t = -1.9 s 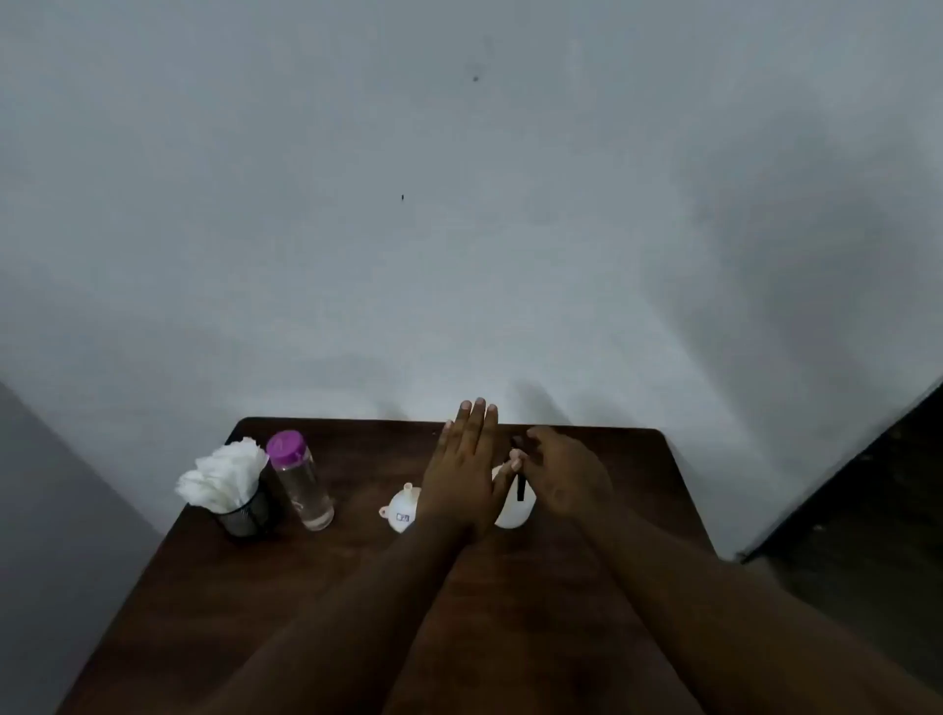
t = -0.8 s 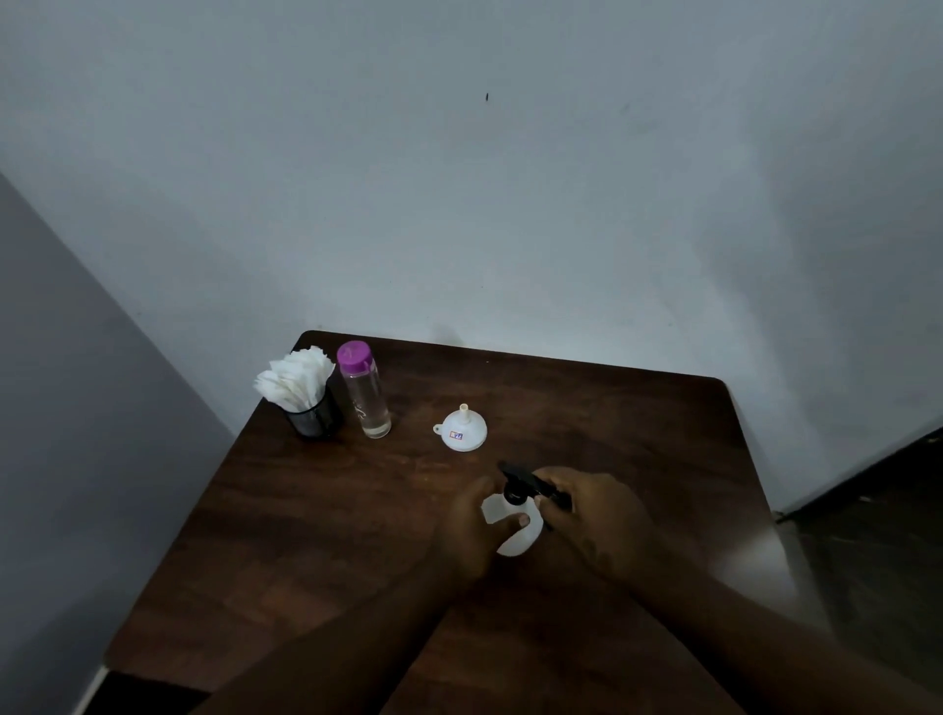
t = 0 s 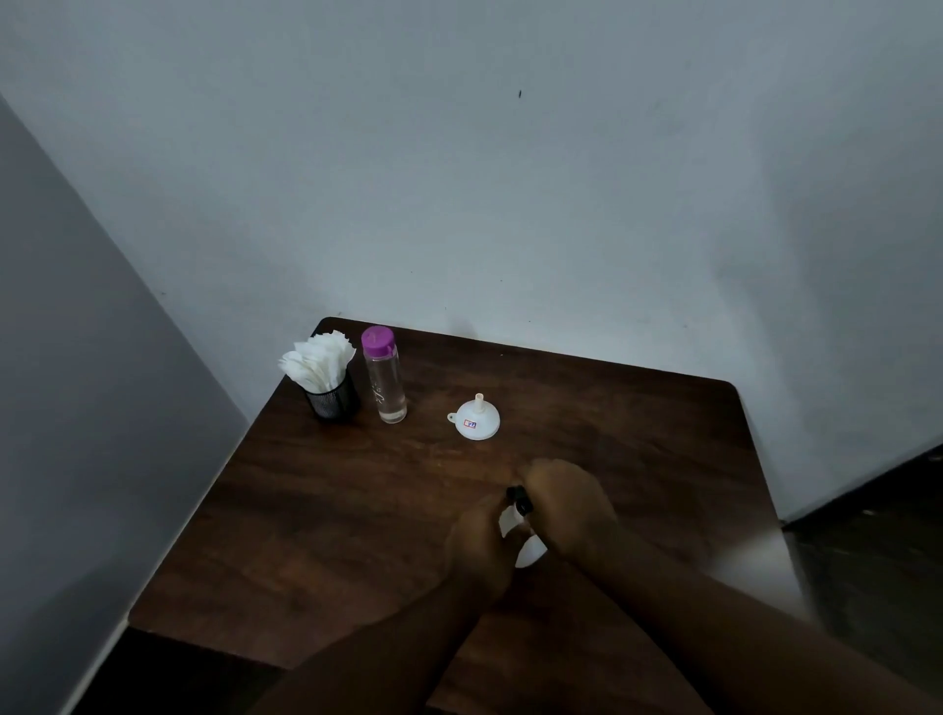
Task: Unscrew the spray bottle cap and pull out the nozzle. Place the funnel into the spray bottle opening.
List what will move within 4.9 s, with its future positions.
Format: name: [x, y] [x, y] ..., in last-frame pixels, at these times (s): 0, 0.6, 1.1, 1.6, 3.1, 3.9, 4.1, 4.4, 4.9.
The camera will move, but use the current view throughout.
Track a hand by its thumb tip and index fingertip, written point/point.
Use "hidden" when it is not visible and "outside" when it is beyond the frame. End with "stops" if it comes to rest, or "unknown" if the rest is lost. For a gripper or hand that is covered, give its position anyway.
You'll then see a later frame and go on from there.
black spray nozzle with tube: [523, 498] [525, 497] [530, 494] [533, 496] [712, 495] [664, 613] [645, 611] [631, 604] [627, 601]
right hand: [525, 500]/[524, 483] [513, 526]/[520, 490] [512, 504]/[528, 484] [517, 504]/[526, 491] [681, 513]/[681, 486] [657, 579]/[654, 575] [641, 586]/[631, 586] [627, 573]/[638, 575] [634, 571]/[643, 582]

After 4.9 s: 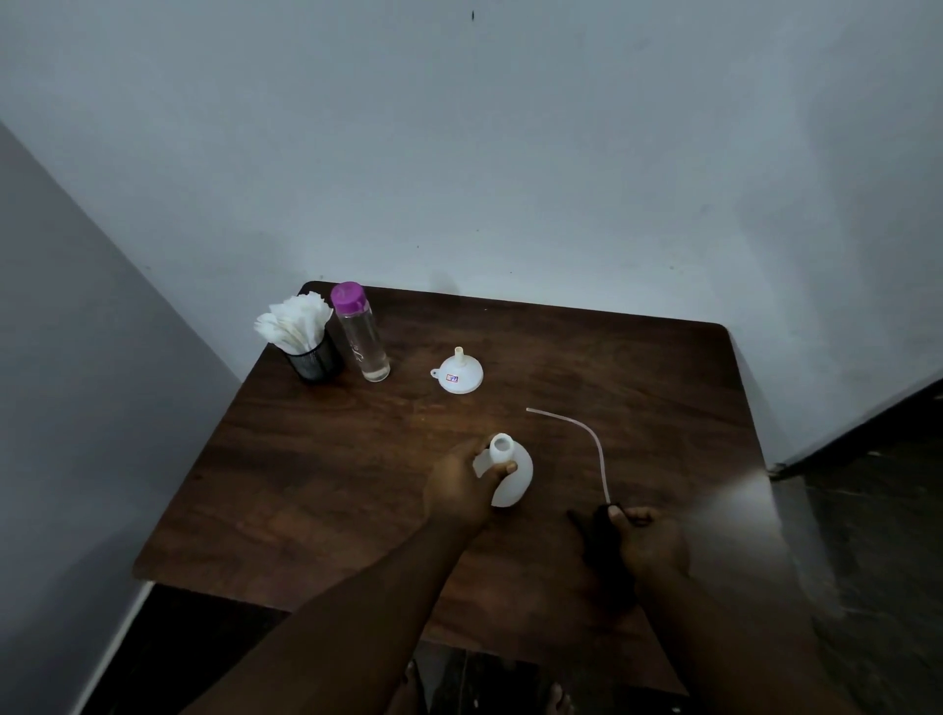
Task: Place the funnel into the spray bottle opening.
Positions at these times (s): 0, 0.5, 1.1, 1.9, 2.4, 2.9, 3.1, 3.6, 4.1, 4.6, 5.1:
white plastic funnel: [460, 373] [460, 373] [460, 373] [462, 371] [489, 352] [526, 403] [537, 404] [520, 419] [507, 429] stops
left hand: [516, 460]/[497, 443] [517, 466]/[491, 446] [464, 413]/[463, 405] [448, 359]/[453, 354] [447, 348]/[449, 343] [482, 416]/[495, 412] [466, 408]/[472, 397] [483, 405]/[494, 403] [481, 398]/[490, 393] [495, 387]/[512, 388] [504, 382]/[514, 390]
right hand: [613, 510]/[621, 521] [617, 519]/[629, 525] [564, 425]/[566, 426] [568, 412]/[569, 418] [551, 391]/[547, 380] [553, 417]/[546, 407] [565, 406]/[562, 403] [549, 424]/[553, 421] [520, 443]/[519, 449] [508, 435]/[494, 454] [499, 437]/[492, 461]

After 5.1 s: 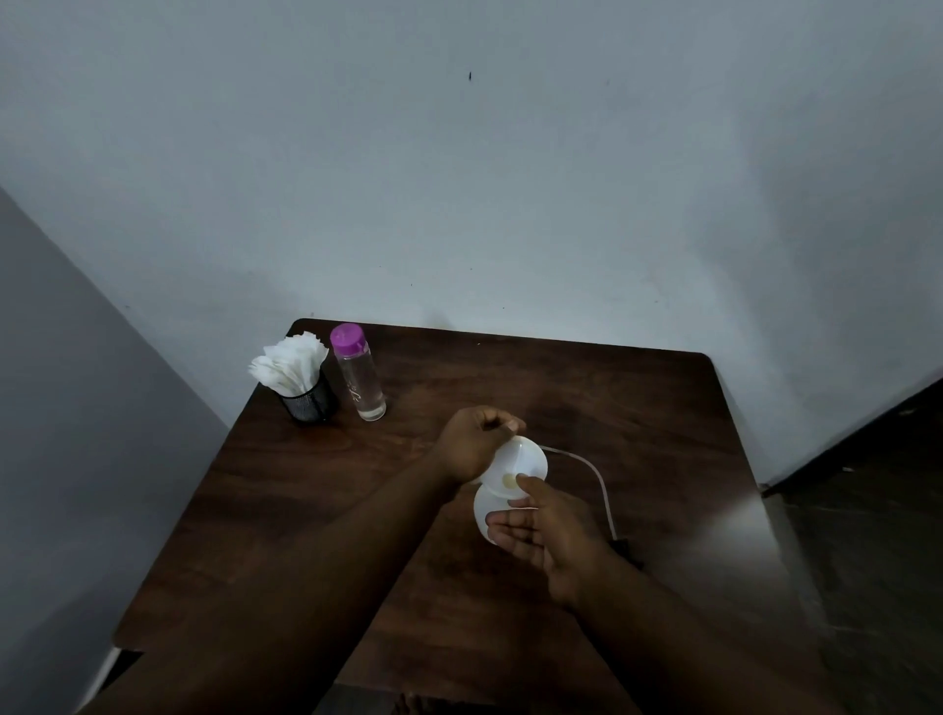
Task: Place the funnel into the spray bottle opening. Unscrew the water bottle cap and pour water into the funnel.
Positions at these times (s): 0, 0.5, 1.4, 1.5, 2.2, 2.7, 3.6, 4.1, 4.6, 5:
clear water bottle: [361, 380] [361, 380] [386, 380] [408, 367] [606, 440] [632, 489] [623, 489] stops
purple bottle cap: [348, 338] [348, 338] [376, 337] [401, 327] [631, 381] [669, 435] [661, 439] stops
left hand: [510, 422]/[520, 429] [482, 406]/[486, 413] [382, 360]/[384, 339] [408, 352]/[409, 316] [634, 419]/[655, 362] [673, 457]/[688, 417] [670, 465]/[667, 413] [688, 475]/[651, 415] [681, 483]/[653, 396] [679, 480]/[665, 401]
right hand: [511, 480]/[503, 504] [554, 452]/[541, 482] [594, 410]/[597, 428] [571, 409]/[581, 411] [596, 433]/[609, 400] [630, 485]/[642, 457] [619, 490]/[633, 455] [622, 493]/[637, 465] [623, 499]/[639, 463] [625, 499]/[638, 457]

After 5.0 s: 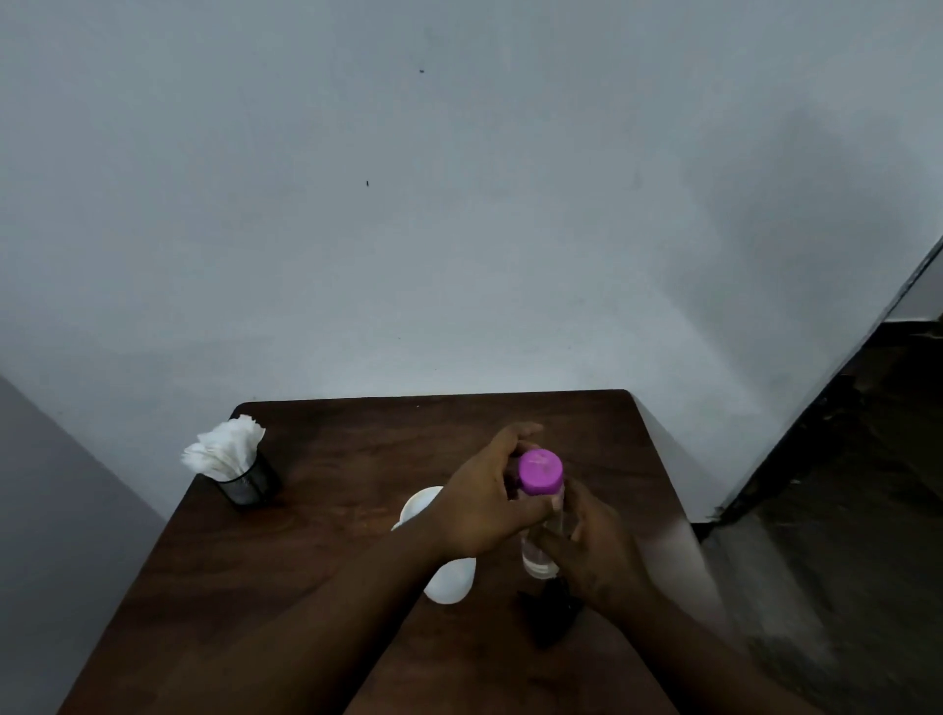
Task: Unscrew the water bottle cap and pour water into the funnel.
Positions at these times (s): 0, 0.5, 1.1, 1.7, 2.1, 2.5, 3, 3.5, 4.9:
clear water bottle: [541, 531] [542, 530] [540, 531] [540, 530] [541, 532] [540, 531] [538, 510] [510, 504] [498, 520]
purple bottle cap: [541, 470] [544, 474] [541, 474] [537, 471] [539, 476] [540, 474] [514, 438] [396, 439] [327, 557]
left hand: [559, 503]/[544, 434] [537, 509]/[548, 439] [548, 502]/[545, 454] [562, 499]/[534, 458] [533, 504]/[565, 441] [550, 495]/[549, 447] [526, 456]/[522, 434] [406, 464]/[402, 421] [386, 512]/[396, 535]
right hand: [530, 530]/[541, 490] [522, 524]/[536, 495] [523, 529]/[539, 495] [523, 532]/[536, 500] [526, 528]/[539, 505] [525, 528]/[539, 499] [516, 517]/[534, 487] [492, 516]/[509, 477] [480, 533]/[486, 494]

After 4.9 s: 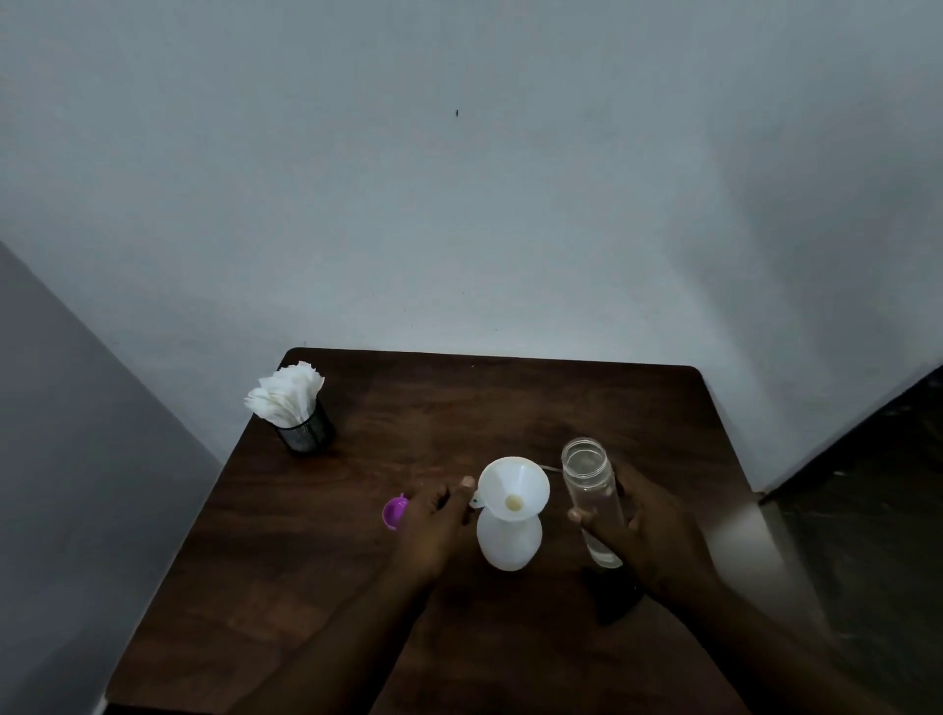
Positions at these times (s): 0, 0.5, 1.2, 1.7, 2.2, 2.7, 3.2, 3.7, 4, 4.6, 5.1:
right hand: [574, 514]/[583, 474] [580, 528]/[586, 481] [579, 529]/[585, 469] [590, 530]/[592, 467] [589, 529]/[591, 467] [587, 524]/[590, 460] [591, 527]/[591, 461] [591, 526]/[589, 461] [590, 524]/[587, 459] [592, 528]/[589, 463] [597, 530]/[591, 462]

